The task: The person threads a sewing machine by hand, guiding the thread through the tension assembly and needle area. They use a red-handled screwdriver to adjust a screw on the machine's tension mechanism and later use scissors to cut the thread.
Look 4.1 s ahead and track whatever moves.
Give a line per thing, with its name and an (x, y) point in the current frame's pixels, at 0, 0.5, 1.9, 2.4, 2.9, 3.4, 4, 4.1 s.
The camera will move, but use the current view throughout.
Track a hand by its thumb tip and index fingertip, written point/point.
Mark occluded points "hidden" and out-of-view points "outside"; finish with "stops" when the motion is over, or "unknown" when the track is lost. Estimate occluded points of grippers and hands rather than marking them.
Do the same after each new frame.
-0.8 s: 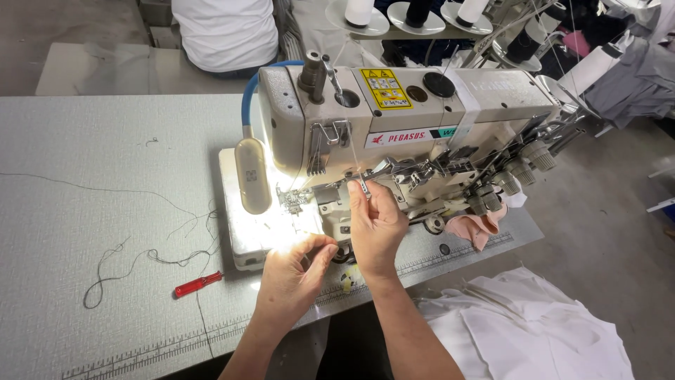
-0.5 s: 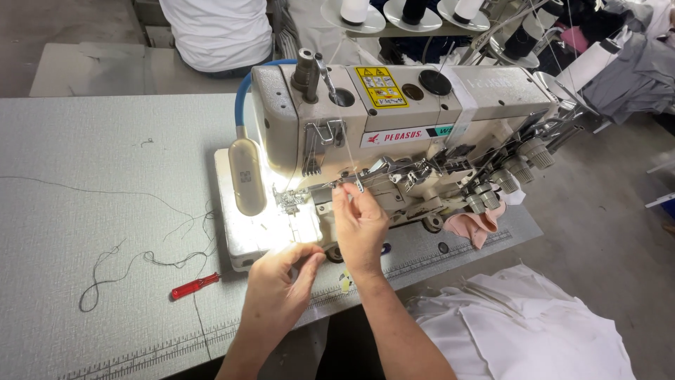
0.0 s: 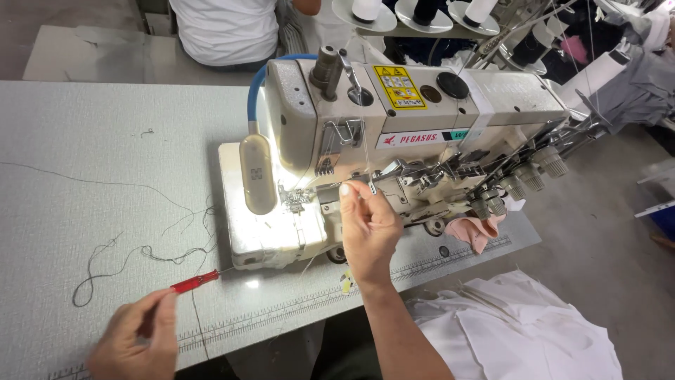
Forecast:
white sewing thread: (340, 190) (347, 184) (333, 190) (315, 201) (333, 194) (337, 189) (326, 197) (327, 196)
left hand: (172, 298)/(172, 292) (148, 310)/(147, 304) (147, 310)/(145, 303) (144, 305)/(141, 303) (145, 306)/(140, 305) (143, 305)/(140, 304) (146, 304)/(141, 305) (149, 308)/(144, 307)
right hand: (344, 195)/(341, 189) (352, 189)/(352, 187) (334, 197)/(335, 204) (318, 207)/(319, 200) (335, 199)/(332, 197) (340, 194)/(340, 213) (329, 204)/(330, 199) (332, 202)/(332, 197)

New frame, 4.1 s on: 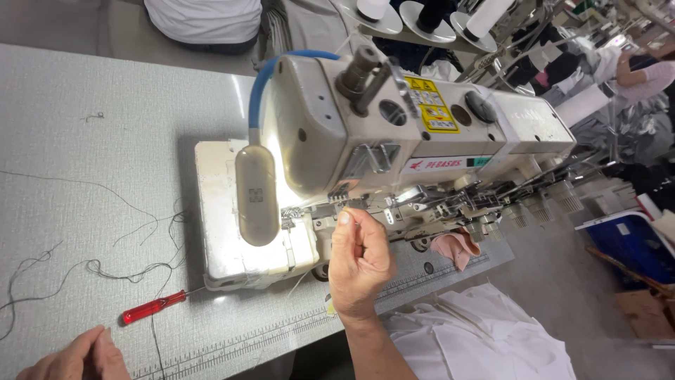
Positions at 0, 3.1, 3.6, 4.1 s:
white sewing thread: (340, 213) (334, 213) (350, 208) (316, 229)
right hand: (346, 220)/(345, 214) (338, 219)/(337, 217) (353, 213)/(351, 211) (319, 238)/(320, 230)

